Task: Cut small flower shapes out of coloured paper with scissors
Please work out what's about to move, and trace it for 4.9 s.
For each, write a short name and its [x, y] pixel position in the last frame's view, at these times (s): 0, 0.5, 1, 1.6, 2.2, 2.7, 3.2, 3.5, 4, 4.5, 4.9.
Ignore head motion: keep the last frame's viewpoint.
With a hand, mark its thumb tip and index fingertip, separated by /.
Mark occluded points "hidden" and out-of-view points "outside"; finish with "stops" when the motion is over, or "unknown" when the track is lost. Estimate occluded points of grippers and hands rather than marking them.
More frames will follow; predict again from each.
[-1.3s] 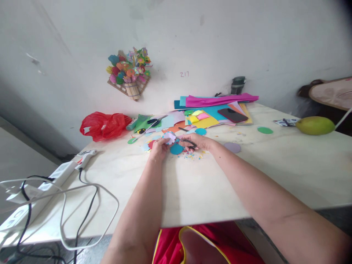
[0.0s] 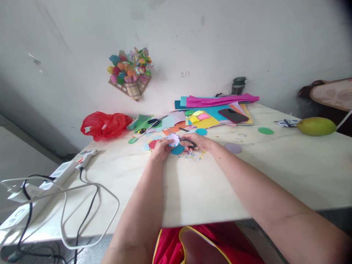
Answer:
lavender paper flower: [173, 140] [174, 140] [175, 140] [174, 140] [175, 139] [175, 139] [174, 140] [174, 140] [174, 140] [177, 141] [181, 146]
left hand: [174, 140]/[173, 138] [174, 140]/[174, 139] [174, 140]/[173, 139] [174, 140]/[173, 139] [175, 140]/[175, 139] [174, 140]/[174, 140] [173, 140]/[173, 139] [174, 140]/[172, 139] [173, 140]/[171, 139] [178, 142]/[173, 144] [182, 146]/[177, 147]
right hand: [178, 144]/[180, 145] [177, 144]/[179, 144] [177, 144]/[179, 144] [177, 144]/[178, 144] [176, 145]/[179, 145] [176, 145]/[178, 144] [176, 145]/[177, 144] [177, 144]/[178, 144] [177, 144]/[180, 144] [179, 143]/[183, 139] [180, 141]/[180, 134]

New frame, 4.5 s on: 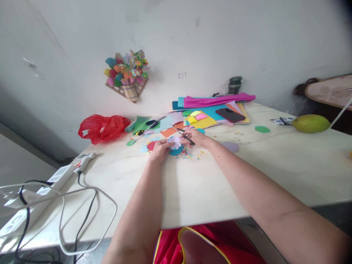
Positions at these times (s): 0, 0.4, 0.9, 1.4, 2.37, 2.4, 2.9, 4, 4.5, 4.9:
lavender paper flower: [175, 142] [179, 147] [175, 142] [171, 138] stops
left hand: [176, 143]/[171, 145] [180, 147]/[175, 148] [176, 143]/[172, 143] [170, 139]/[167, 140] stops
right hand: [177, 144]/[181, 139] [178, 142]/[178, 135] [179, 141]/[179, 135] [177, 140]/[182, 143] [176, 145]/[183, 147] stops

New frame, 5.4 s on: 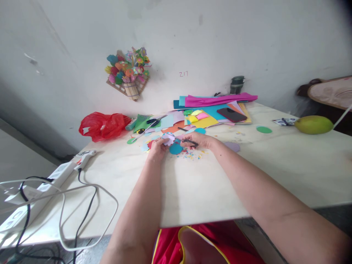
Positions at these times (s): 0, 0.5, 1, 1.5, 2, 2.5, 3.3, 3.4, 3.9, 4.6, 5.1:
right hand: [178, 147]/[182, 147] [179, 147]/[183, 147] [177, 147]/[182, 147] [179, 148]/[181, 147] [179, 147]/[177, 145] [178, 146]/[177, 145] [176, 145]/[176, 145] [175, 146]/[174, 144] [176, 145]/[176, 144] [178, 144]/[180, 144] [178, 143]/[181, 141]

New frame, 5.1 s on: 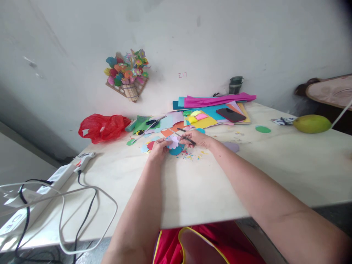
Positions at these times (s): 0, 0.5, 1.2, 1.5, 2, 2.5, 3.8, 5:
lavender paper flower: [173, 142] [176, 145] [174, 141] [172, 138] [168, 136] stops

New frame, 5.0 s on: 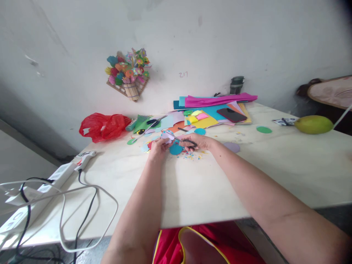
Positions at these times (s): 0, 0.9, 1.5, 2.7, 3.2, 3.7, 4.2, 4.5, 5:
lavender paper flower: [168, 136] [168, 136] [168, 136] [170, 138] [171, 140] [172, 141] [173, 141] [173, 140] [176, 143]
left hand: [168, 139]/[165, 138] [169, 139]/[166, 138] [168, 139]/[165, 138] [170, 139]/[169, 138] [172, 141]/[171, 139] [173, 140]/[172, 139] [173, 141]/[173, 140] [173, 140]/[171, 140] [177, 143]/[173, 144]
right hand: [177, 146]/[180, 147] [177, 146]/[181, 147] [176, 146]/[181, 147] [177, 145]/[180, 146] [177, 144]/[179, 145] [176, 144]/[179, 146] [176, 146]/[178, 146] [176, 146]/[177, 145] [177, 141]/[179, 136]

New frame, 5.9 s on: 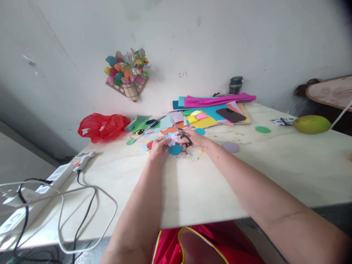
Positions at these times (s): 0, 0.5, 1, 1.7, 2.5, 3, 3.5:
black-handled scissors: [181, 133] [185, 138] stops
right hand: [177, 142]/[177, 136] [178, 143]/[183, 145] [179, 146]/[185, 146] [178, 148]/[185, 148] stops

